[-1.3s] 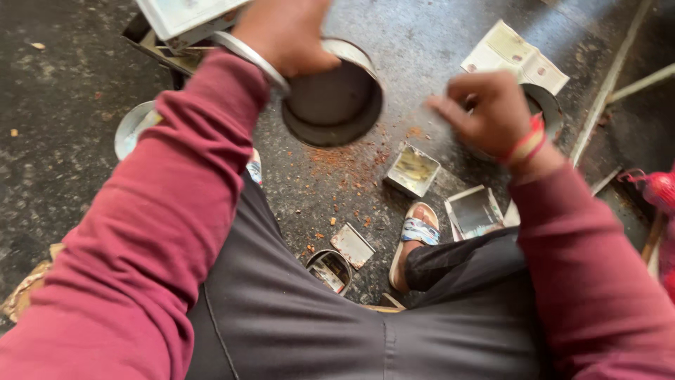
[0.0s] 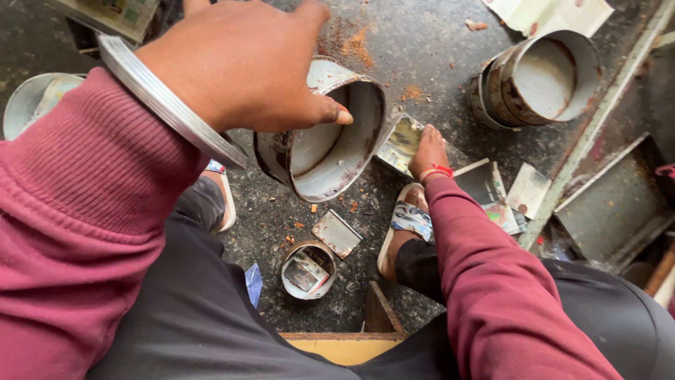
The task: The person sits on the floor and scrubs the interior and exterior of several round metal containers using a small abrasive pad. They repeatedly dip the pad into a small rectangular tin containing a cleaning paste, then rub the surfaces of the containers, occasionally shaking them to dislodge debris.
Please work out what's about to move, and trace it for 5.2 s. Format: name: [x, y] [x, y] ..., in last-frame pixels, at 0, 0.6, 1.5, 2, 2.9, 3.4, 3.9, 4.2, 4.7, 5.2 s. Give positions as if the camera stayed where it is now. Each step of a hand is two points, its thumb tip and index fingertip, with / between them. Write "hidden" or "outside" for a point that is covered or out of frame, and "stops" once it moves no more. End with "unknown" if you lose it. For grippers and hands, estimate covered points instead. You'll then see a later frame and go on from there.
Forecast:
round metal tin, grey: [322, 131] [342, 146] [369, 166] [354, 149] [374, 137] [406, 113] [430, 66] [502, 73] [455, 97] [462, 129]
small piece of newspaper: hidden hidden [495, 205] [498, 206] [673, 319] [542, 34] outside [563, 70] [457, 150] [434, 154]
right hand: [419, 152]/[430, 124] [418, 152]/[439, 107] [458, 197]/[479, 185] [489, 194]/[513, 185] [575, 172]/[588, 152] [487, 133]/[499, 89] [465, 138]/[470, 29] [428, 165]/[424, 63] [436, 219]/[461, 65] [421, 174]/[460, 71]

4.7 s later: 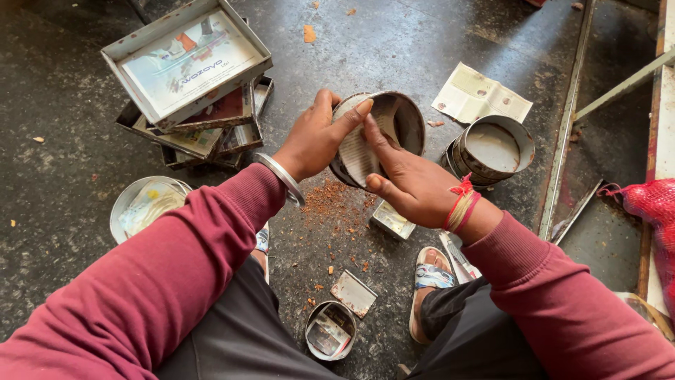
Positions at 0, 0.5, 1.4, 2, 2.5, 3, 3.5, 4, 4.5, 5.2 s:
round metal tin, grey: [378, 137] [380, 148] [317, 208] [158, 208] stops
round metal tin, rusty: [496, 148] [496, 148] [496, 148] [496, 148] [496, 148] [470, 135] [474, 135] [447, 116] [356, 177] [330, 188]
small piece of newspaper: [364, 142] [366, 156] [317, 211] [160, 210] stops
left hand: [362, 109]/[339, 108] [370, 117]/[349, 115] [295, 132]/[260, 90] [415, 126]/[402, 65] [369, 218]/[366, 194] [372, 210]/[376, 182] [370, 196]/[371, 174] [383, 164]/[365, 129] [352, 136]/[336, 118] [341, 156]/[316, 140]
right hand: [369, 179]/[369, 120] [370, 176]/[370, 122] [339, 214]/[338, 198] [225, 196]/[242, 199] [493, 178]/[493, 169] [468, 171]/[473, 158] [458, 162]/[463, 158] [464, 100]/[462, 105] [420, 135]/[408, 141] [405, 228]/[407, 227]

